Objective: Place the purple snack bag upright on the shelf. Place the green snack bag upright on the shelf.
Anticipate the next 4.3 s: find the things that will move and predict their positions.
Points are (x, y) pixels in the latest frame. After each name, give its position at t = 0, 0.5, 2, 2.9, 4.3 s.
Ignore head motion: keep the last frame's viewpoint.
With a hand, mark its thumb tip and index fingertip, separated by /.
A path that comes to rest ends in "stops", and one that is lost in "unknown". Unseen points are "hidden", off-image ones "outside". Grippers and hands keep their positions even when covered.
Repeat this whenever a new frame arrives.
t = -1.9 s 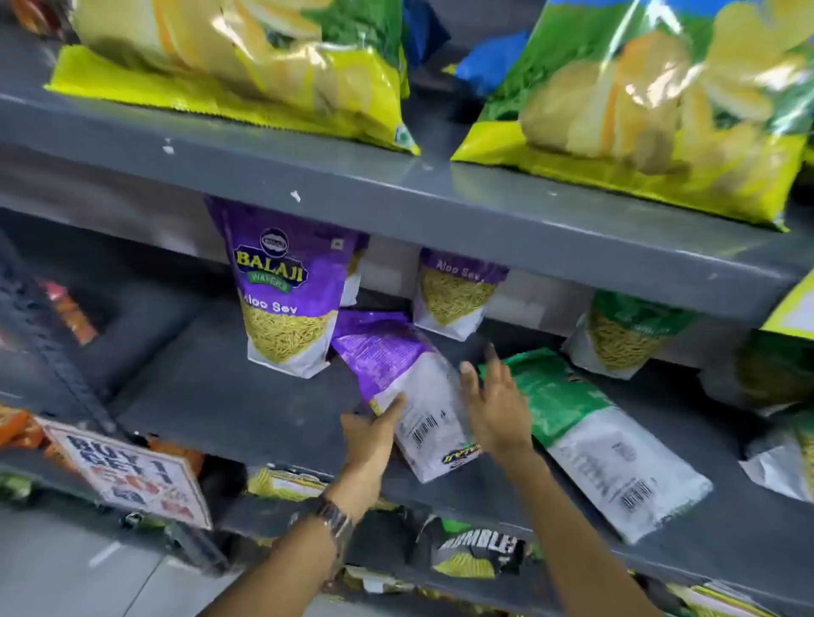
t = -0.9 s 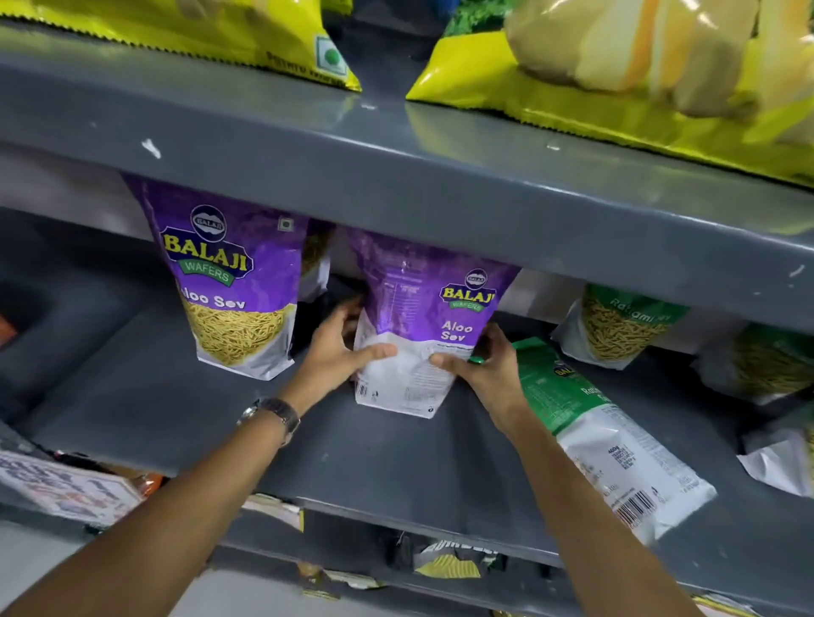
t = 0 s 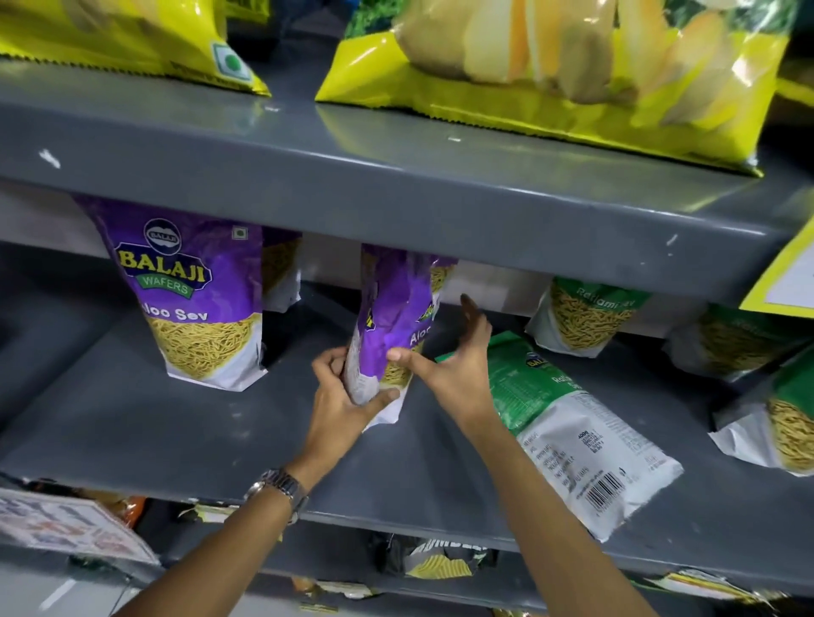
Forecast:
green Balaji Ratlami Sev bag: (568, 430) (568, 430) (591, 422) (666, 371) (670, 375)
left hand: (400, 396)/(350, 352) (359, 375)/(338, 328) (608, 455)/(564, 434) (673, 442)/(596, 379) (640, 394)/(603, 360)
right hand: (385, 353)/(447, 298) (405, 355)/(428, 320) (624, 432)/(627, 413) (704, 372)/(724, 344) (669, 383)/(685, 356)

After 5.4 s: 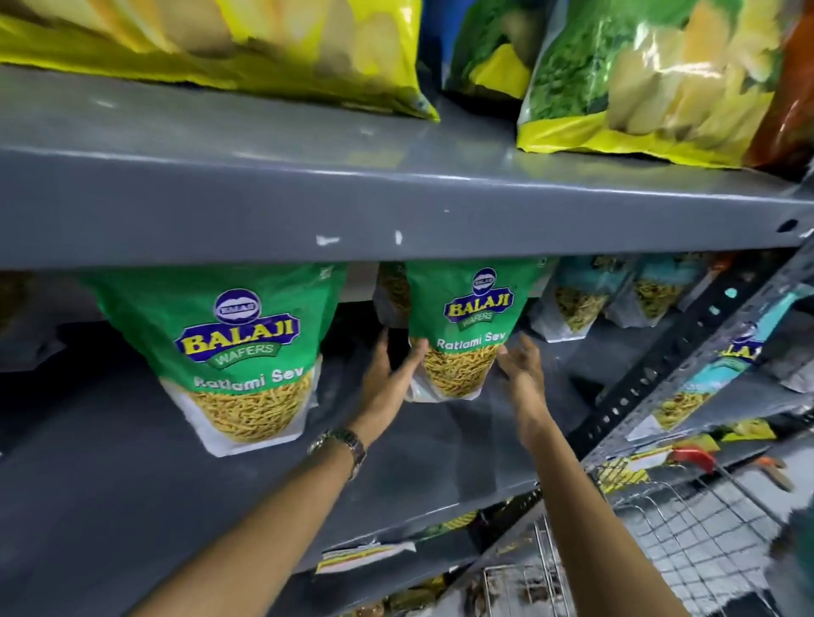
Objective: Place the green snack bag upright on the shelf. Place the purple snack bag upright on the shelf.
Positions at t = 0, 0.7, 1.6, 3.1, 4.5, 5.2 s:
green Balaji Ratlami Sev bag: (235, 350) (235, 350) (235, 350) (279, 425) (328, 434) (328, 434)
green Balaji Ratlami Sev bag: (468, 324) (489, 347) (505, 394) stops
left hand: (424, 345)/(399, 324) (442, 388)/(441, 401) (295, 432)/(270, 419) (218, 526)/(191, 468) outside outside
right hand: (498, 349)/(509, 333) (512, 390)/(512, 370) (425, 471)/(431, 458) (301, 507)/(322, 453) outside outside

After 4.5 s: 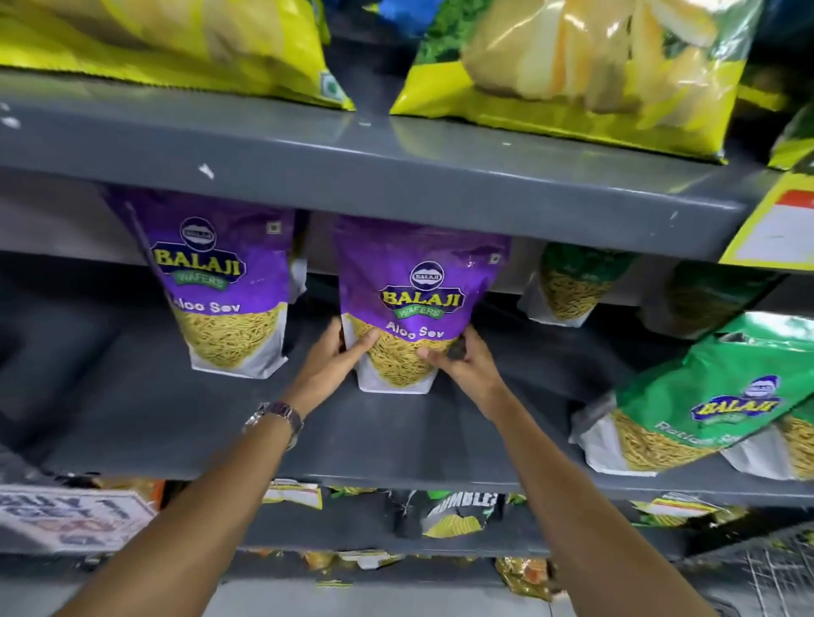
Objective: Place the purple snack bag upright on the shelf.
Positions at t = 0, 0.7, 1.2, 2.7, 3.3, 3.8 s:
purple Balaji Aloo Sev bag: (413, 305) (424, 352) (426, 359) stops
purple Balaji Aloo Sev bag: (216, 280) (216, 280) (216, 280) (187, 316) (170, 340) (169, 339)
left hand: (379, 331)/(375, 318) (379, 396)/(370, 379) (380, 405)/(373, 383) (147, 368)/(154, 335) (126, 399)/(135, 350) (127, 396)/(131, 351)
right hand: (422, 356)/(436, 321) (427, 420)/(446, 387) (427, 430)/(448, 398) (247, 367)/(266, 348) (233, 391)/(252, 371) (237, 390)/(251, 371)

